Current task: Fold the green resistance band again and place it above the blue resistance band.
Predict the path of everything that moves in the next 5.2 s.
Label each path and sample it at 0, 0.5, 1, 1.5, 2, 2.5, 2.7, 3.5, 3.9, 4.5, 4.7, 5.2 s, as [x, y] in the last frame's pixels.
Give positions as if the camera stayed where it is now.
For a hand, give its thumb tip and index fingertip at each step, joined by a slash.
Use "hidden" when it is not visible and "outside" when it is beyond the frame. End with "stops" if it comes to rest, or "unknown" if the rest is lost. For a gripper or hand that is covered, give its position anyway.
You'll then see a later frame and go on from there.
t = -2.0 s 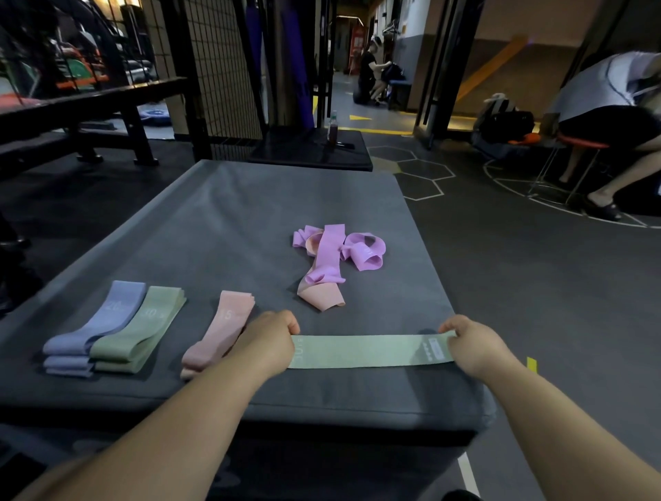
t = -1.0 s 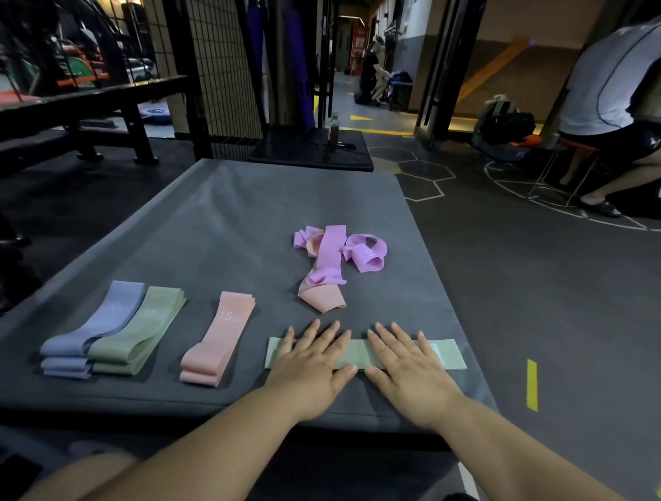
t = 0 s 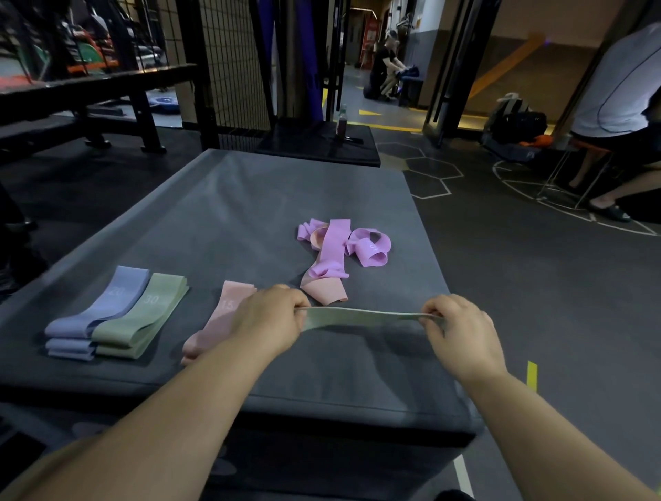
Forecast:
green resistance band: [359, 317] [358, 346] [364, 342] [356, 335] [372, 338] [379, 337] [378, 339] [388, 350] stops
left hand: [302, 306]/[308, 308] [303, 306]/[315, 307] [345, 335]/[370, 287] [347, 351]/[352, 296] [349, 354]/[351, 317] [350, 353]/[348, 320] [347, 357]/[345, 324] [360, 370]/[355, 329] [359, 372]/[358, 316] [359, 352]/[356, 329] [360, 356]/[364, 322] [353, 341]/[358, 329]
right hand: [427, 321]/[425, 319] [404, 361]/[399, 357] [372, 303]/[369, 332] [374, 329]/[373, 332] [403, 329]/[402, 332] [414, 329]/[413, 329] [412, 332]/[413, 331] [434, 347]/[433, 345] [430, 348]/[431, 346] [427, 346]/[428, 344] [431, 348]/[451, 361] [432, 351]/[453, 357]

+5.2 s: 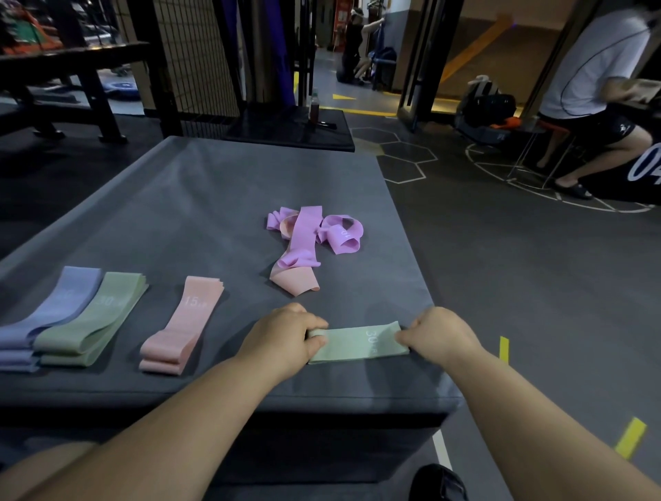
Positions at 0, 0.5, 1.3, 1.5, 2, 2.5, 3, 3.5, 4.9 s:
left hand: [325, 331]/[330, 318] [320, 334]/[319, 329] [331, 345]/[325, 340] [328, 346]/[325, 343] [337, 346]/[345, 350] [350, 349]/[354, 335] [349, 354]/[344, 312] [349, 355]/[343, 313] [351, 360]/[345, 313]
right hand: [405, 336]/[425, 340] [395, 317]/[396, 317] [394, 302]/[382, 293] [388, 297]/[371, 289] [381, 304]/[365, 292] [368, 312]/[364, 286] [369, 310]/[364, 285] [368, 311]/[362, 287] [361, 312]/[368, 286]

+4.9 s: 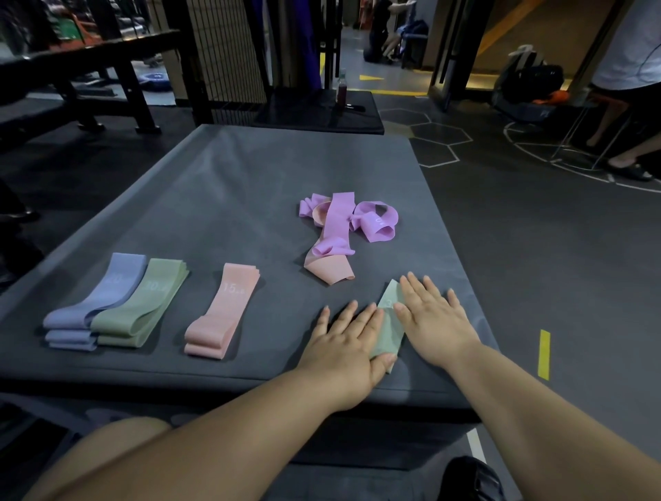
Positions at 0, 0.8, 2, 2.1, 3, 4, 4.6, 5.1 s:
green resistance band: [389, 325] [392, 321] [392, 305] [391, 304] [275, 291] [108, 285] [118, 292] [119, 294]
left hand: [391, 351]/[381, 302] [391, 344]/[380, 302] [370, 318]/[371, 319] [368, 316]/[367, 323] [244, 297]/[240, 294] [83, 302]/[65, 312] [91, 303]/[102, 299] [93, 307]/[101, 297]
right hand: [398, 301]/[404, 275] [417, 292]/[412, 293] [414, 277]/[417, 274] [413, 276]/[416, 273] [319, 260]/[329, 258] [177, 243]/[168, 239] [176, 259]/[169, 254] [178, 261]/[167, 254]

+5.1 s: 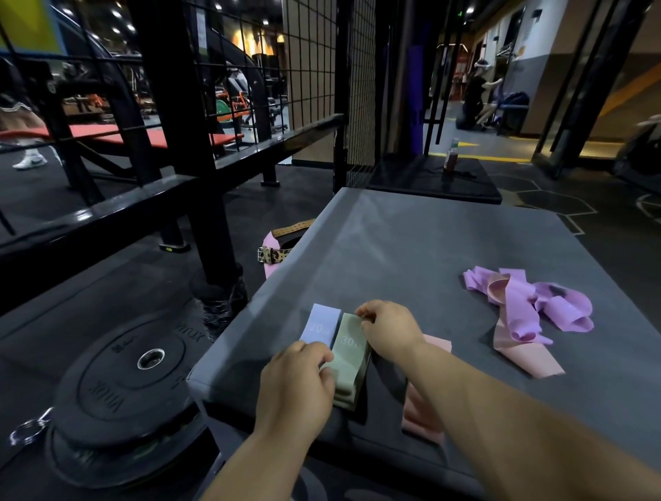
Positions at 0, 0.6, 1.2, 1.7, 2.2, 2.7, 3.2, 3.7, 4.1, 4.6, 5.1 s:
left hand: [326, 362]/[331, 353] [338, 366]/[340, 335] [340, 375]/[341, 348] [337, 381]/[342, 345] [334, 406]/[318, 394] [337, 377]/[334, 336] [332, 379]/[325, 341] [333, 385]/[327, 343] [334, 388]/[324, 344] [332, 378]/[322, 339] [335, 372]/[326, 344]
right hand: [370, 323]/[356, 313] [374, 320]/[359, 311] [365, 322]/[354, 306] [334, 330]/[321, 305] [334, 337]/[321, 311] [334, 336]/[322, 310] [334, 337]/[324, 309] [332, 337]/[323, 309] stops

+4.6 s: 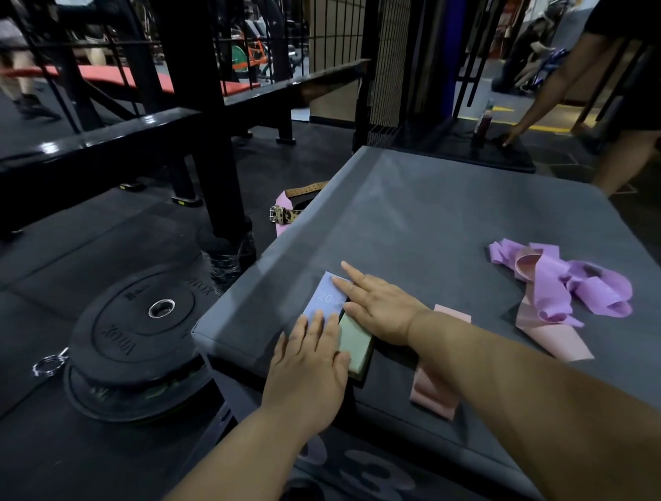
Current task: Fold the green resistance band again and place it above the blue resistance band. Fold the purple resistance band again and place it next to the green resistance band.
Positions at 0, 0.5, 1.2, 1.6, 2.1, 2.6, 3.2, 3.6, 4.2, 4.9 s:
purple resistance band: [552, 286] [552, 286] [552, 286] [552, 286] [552, 286] [572, 285] outside outside [609, 450] [617, 454]
left hand: [341, 344]/[333, 303] [345, 338]/[336, 308] [342, 315]/[335, 289] [451, 329]/[442, 303] [556, 338]/[537, 324] [577, 329]/[545, 323] [655, 390]/[633, 355] outside/[643, 458] [586, 407]/[577, 393] [582, 475]/[567, 417]
right hand: [345, 302]/[334, 275] [342, 301]/[333, 277] [362, 292]/[351, 270] [487, 306]/[474, 297] [591, 334]/[567, 305] [598, 323]/[596, 336] outside outside outside outside

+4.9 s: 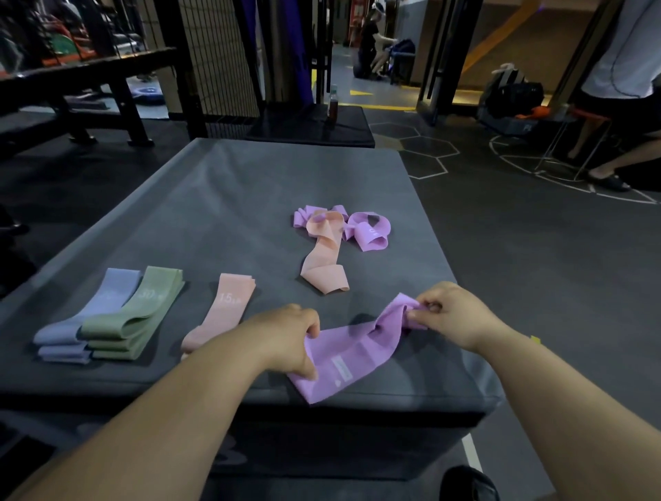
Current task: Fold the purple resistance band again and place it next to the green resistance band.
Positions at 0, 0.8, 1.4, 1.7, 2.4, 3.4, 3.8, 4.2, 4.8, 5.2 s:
purple resistance band: [353, 349] [359, 344] [373, 339] [377, 338] [381, 331] [372, 336] [363, 338] [374, 350] [374, 336] [372, 334]
left hand: [316, 373]/[316, 334] [318, 351]/[310, 331] [330, 354]/[311, 331] [309, 336]/[312, 322] [309, 305]/[319, 309] [302, 319]/[318, 301] [326, 318]/[331, 292] [344, 316]/[351, 300] [326, 289]/[323, 291] [304, 274]/[304, 278]
right hand: [407, 314]/[432, 325] [409, 320]/[413, 319] [418, 294]/[418, 304] [422, 287]/[412, 295] [424, 291]/[418, 293] [412, 317]/[413, 292] [370, 314]/[368, 302] [351, 314]/[358, 322] [411, 310]/[406, 312] [452, 342]/[439, 336]

